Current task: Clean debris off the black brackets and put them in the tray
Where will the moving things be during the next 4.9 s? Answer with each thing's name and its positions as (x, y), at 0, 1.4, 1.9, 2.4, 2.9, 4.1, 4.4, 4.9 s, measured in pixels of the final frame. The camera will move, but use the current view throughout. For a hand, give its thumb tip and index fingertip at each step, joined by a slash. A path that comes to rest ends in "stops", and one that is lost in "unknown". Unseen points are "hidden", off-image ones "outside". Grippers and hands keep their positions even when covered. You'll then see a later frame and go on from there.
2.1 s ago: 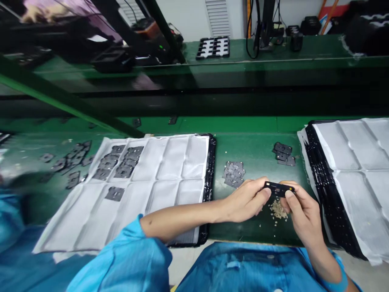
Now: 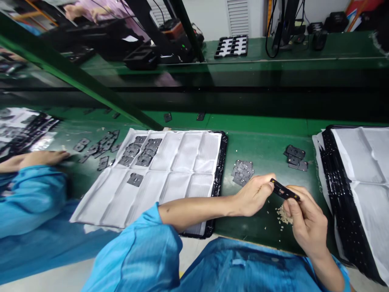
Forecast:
black bracket: (284, 191) (282, 191) (282, 193) (285, 196) (282, 199) (271, 188) stops
left hand: (274, 184)/(268, 194) (277, 181)/(269, 191) (278, 185)/(273, 191) (279, 190)/(273, 196) (278, 196)/(272, 201) (270, 188)/(262, 195) (268, 186)/(261, 193) (266, 187)/(260, 196)
right hand: (289, 199)/(281, 193) (288, 199)/(280, 194) (290, 192)/(286, 189) (294, 194)/(286, 193) (291, 193)/(284, 195) (279, 197)/(278, 180) (277, 200)/(275, 181) (280, 194)/(274, 200)

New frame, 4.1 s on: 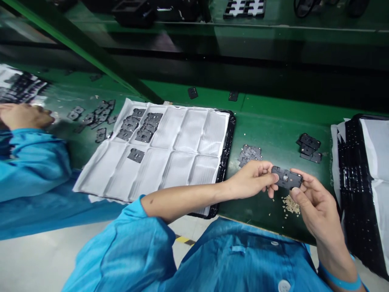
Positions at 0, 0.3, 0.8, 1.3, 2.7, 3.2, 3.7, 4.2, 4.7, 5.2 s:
black bracket: (286, 178) (286, 177) (288, 177) (289, 180) (264, 190) (252, 164) (257, 154) (255, 155) stops
black bracket: (311, 142) (311, 142) (311, 142) (311, 142) (311, 142) (311, 142) (311, 142) (311, 146) (320, 176) (310, 186)
left hand: (282, 178)/(273, 184) (281, 176)/(273, 183) (280, 178)/(271, 185) (277, 182)/(278, 187) (261, 188)/(262, 188) (254, 174)/(259, 155) (259, 162)/(262, 142) (305, 149)/(305, 145) (297, 170)/(302, 171) (299, 196)/(304, 177)
right hand: (291, 188)/(291, 170) (289, 191)/(287, 171) (293, 185)/(285, 190) (289, 187)/(283, 181) (270, 193)/(264, 190) (270, 187)/(267, 179) (286, 185)/(280, 179) (296, 190)/(289, 185) (328, 180)/(309, 180) (314, 187)/(305, 179)

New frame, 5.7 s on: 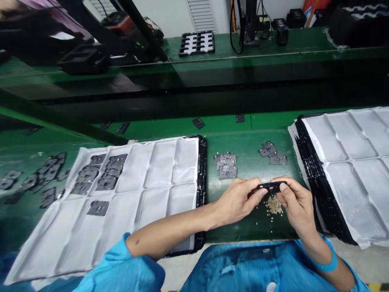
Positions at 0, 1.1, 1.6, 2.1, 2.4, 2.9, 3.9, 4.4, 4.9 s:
black bracket: (272, 187) (271, 186) (269, 186) (269, 188) (270, 186) (270, 186) (265, 189) (266, 188) (264, 192)
left hand: (266, 190)/(259, 201) (265, 189)/(256, 200) (260, 183)/(254, 195) (258, 181)/(251, 193) (257, 188)/(253, 193) (261, 179)/(257, 190) (261, 181)/(256, 186) (259, 183)/(254, 192) (259, 184)/(254, 194)
right hand: (279, 183)/(271, 184) (277, 187)/(268, 186) (275, 187)/(268, 186) (274, 191)/(265, 186) stops

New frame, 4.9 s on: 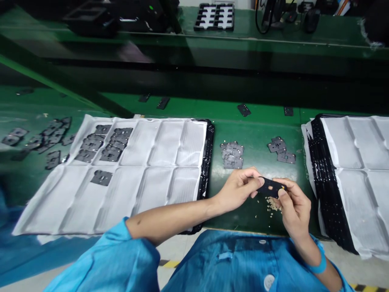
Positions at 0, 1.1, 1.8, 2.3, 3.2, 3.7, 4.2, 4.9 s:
black bracket: (271, 188) (272, 189) (268, 190) (261, 192) (231, 168) stops
black bracket: (288, 111) (288, 111) (288, 111) (288, 111) (288, 111) (288, 111) (293, 115) (299, 119)
black bracket: (244, 109) (244, 109) (244, 109) (244, 109) (244, 109) (275, 107) (281, 112) (293, 120)
left hand: (268, 180)/(260, 189) (269, 183)/(261, 192) (266, 183)/(255, 194) (253, 191)/(253, 190) (243, 128)/(244, 129) (278, 120)/(281, 113) unknown
right hand: (279, 187)/(272, 183) (281, 186)/(272, 185) (276, 185)/(267, 185) (267, 188)/(261, 186) (254, 202)/(244, 194) (271, 190)/(263, 188) (277, 189)/(269, 188) (281, 192)/(273, 190)

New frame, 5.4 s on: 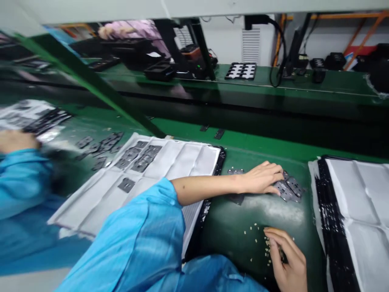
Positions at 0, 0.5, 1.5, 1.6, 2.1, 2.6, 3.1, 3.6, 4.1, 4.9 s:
black bracket: (293, 187) (293, 187) (293, 187) (293, 187) (293, 187) (305, 188) stops
black bracket: (283, 183) (288, 188) hidden hidden (292, 198) (299, 200) stops
black bracket: (219, 133) (221, 137) (297, 194) (291, 188) (279, 179) (281, 188) (278, 188) (279, 188) (279, 186) (280, 183)
black bracket: (290, 196) (290, 196) (290, 196) (290, 196) (290, 196) (290, 196) (276, 219) (281, 222) (283, 220) (283, 220)
left hand: (281, 193)/(283, 182) (230, 135)/(226, 132) (292, 194)/(294, 197) (287, 189)/(292, 189) (272, 183)/(278, 178) (275, 193)/(287, 191) (267, 186)/(274, 182) (278, 182)/(279, 178) (284, 196)/(287, 189) (284, 201)/(297, 200)
right hand: (275, 242)/(265, 239) (271, 238)/(264, 236) (268, 246)/(258, 241) (279, 235)/(270, 229) (285, 213)/(291, 199) (289, 204)/(304, 186) (282, 219)/(279, 203) (280, 222)/(279, 211) (297, 219)/(298, 205) (289, 220)/(302, 205)

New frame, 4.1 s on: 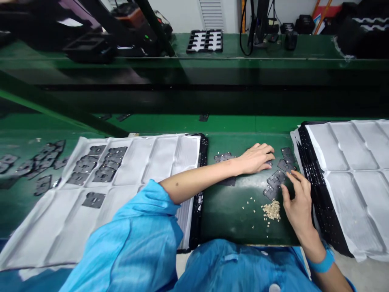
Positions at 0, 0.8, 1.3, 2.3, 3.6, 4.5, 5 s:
black bracket: (204, 118) (204, 118) (204, 118) (213, 112) (257, 235) (294, 207) (256, 215)
left hand: (271, 168)/(273, 161) (272, 172)/(282, 169) (267, 143)/(274, 141) (228, 113)/(218, 105) (257, 213)/(258, 214) (285, 227)/(272, 195) (262, 209)/(264, 216)
right hand: (284, 184)/(284, 172) (278, 187)/(287, 171) (281, 181)/(284, 168) (279, 175)/(285, 159) (272, 217)/(267, 212) (293, 203)/(298, 199) (270, 211)/(269, 198)

